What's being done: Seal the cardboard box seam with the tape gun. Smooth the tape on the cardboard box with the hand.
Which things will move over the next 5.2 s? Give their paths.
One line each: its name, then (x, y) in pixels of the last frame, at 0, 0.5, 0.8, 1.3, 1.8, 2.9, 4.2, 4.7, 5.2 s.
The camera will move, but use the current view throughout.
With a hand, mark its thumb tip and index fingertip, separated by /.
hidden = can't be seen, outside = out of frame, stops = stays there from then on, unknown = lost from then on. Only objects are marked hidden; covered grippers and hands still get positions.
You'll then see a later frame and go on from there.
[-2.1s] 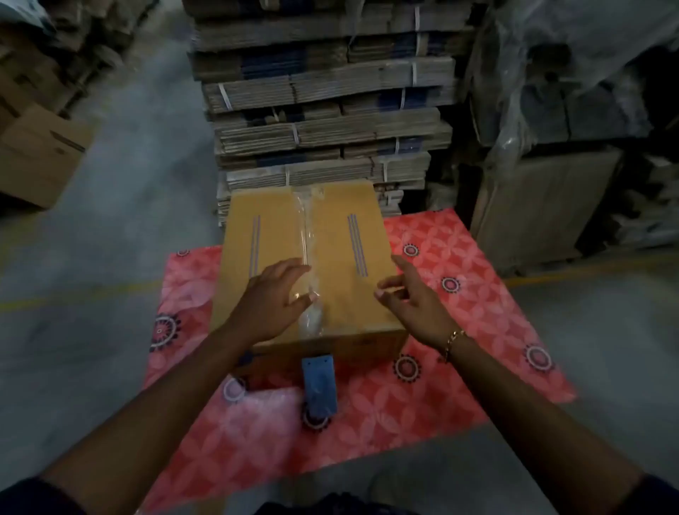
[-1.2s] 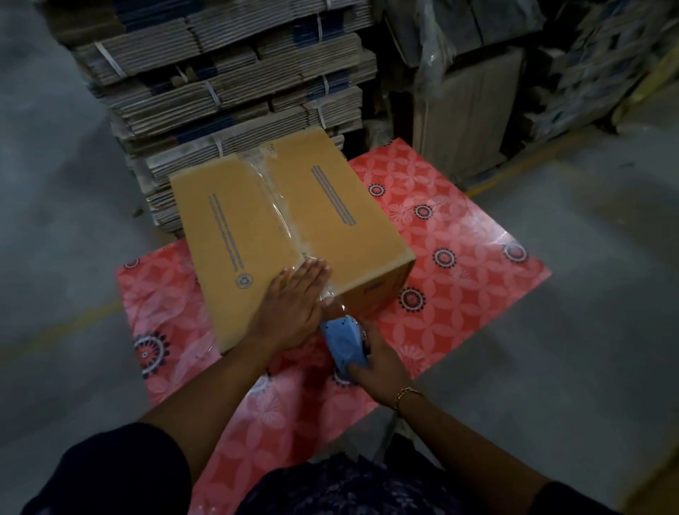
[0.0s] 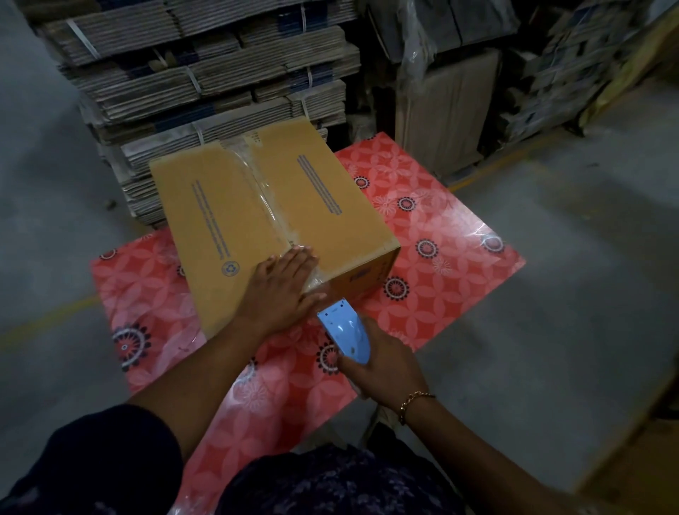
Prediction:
blue tape gun with clear tape roll: (346, 333) (341, 321) (378, 354) (339, 355) stops
left hand: (320, 291)/(311, 255) (318, 290)/(310, 258) (315, 289)/(311, 258) (316, 290)/(311, 257) (315, 292)/(311, 257) (300, 302)/(307, 300) (318, 290)/(296, 262) (318, 291)/(297, 248) (312, 292)/(286, 258)
right hand: (337, 354)/(354, 309) (320, 318)/(339, 312) (346, 347)/(357, 347) (360, 379)/(331, 343) (346, 300)/(338, 303) (329, 300)/(329, 296) (346, 278)/(352, 260) (327, 283)/(319, 242) (320, 285)/(308, 248)

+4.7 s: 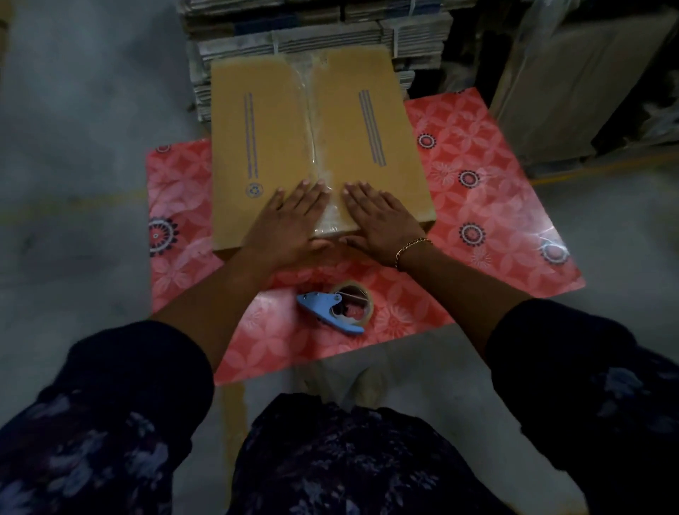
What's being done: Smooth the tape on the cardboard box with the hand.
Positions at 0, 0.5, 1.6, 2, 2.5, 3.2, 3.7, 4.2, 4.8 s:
brown cardboard box: (316, 152) (316, 152) (316, 152) (316, 152) (316, 152) (315, 150) (271, 148) (223, 154) (224, 169)
left hand: (331, 240)/(325, 189) (325, 239)/(310, 197) (329, 234)/(311, 196) (318, 248)/(311, 198) (313, 248)/(309, 199) (264, 212)/(216, 188) (202, 201)/(185, 207) (169, 219)/(133, 211) (273, 213)/(258, 192)
right hand: (341, 234)/(349, 190) (334, 235)/(337, 193) (336, 235)/(336, 194) (340, 243)/(335, 193) (335, 235)/(335, 193) (382, 193)/(415, 163) (360, 174)/(369, 177) (346, 172)/(341, 191) (344, 297)/(367, 304)

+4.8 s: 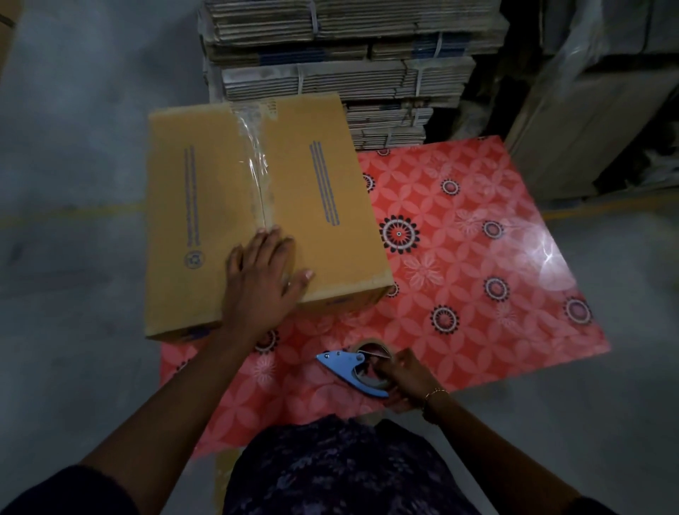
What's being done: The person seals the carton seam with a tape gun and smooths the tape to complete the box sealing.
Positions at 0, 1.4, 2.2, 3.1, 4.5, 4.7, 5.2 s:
blue tape gun with clear tape roll: (360, 368) (396, 170) (375, 144) (359, 234) stops
left hand: (306, 272)/(288, 245) (405, 167)/(407, 159) (375, 141)/(393, 131) (342, 234)/(343, 224) (359, 303)/(360, 301) (362, 304)/(362, 302) (378, 314)/(367, 287)
right hand: (371, 358)/(391, 362) (503, 266)/(472, 280) (445, 233)/(442, 250) (386, 308)/(385, 319) (403, 312)/(403, 293) (394, 303)/(394, 295) (389, 304)/(387, 302)

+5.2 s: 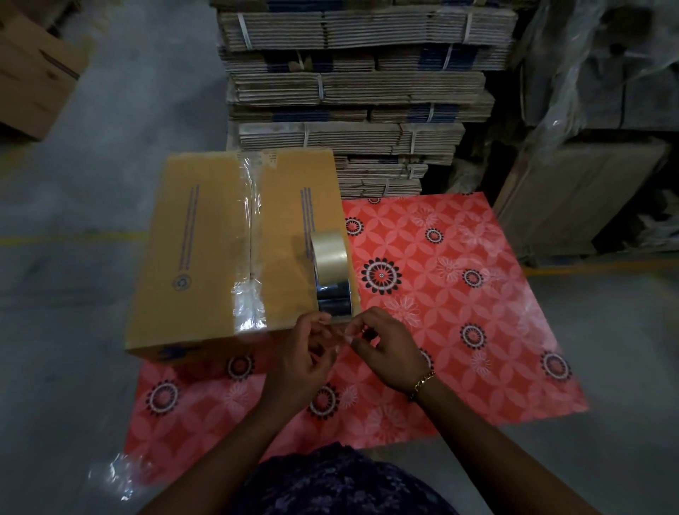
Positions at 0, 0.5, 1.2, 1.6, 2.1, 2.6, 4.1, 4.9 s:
blue tape gun with clear tape roll: (332, 274) (332, 274) (332, 274) (332, 274) (332, 274) (332, 274) (336, 272) (475, 279)
left hand: (339, 346)/(330, 319) (327, 334)/(331, 332) (325, 325)/(324, 332) (331, 322)/(325, 326) (334, 319)/(327, 325) (327, 309)/(343, 330) (299, 329)/(298, 345) (376, 280)/(365, 276)
right hand: (351, 337)/(349, 335) (355, 332)/(352, 320) (358, 326)/(354, 328) (356, 323)/(354, 328) (341, 316)/(342, 336) (342, 315)/(343, 332) (323, 273)/(353, 260) (484, 276)/(490, 278)

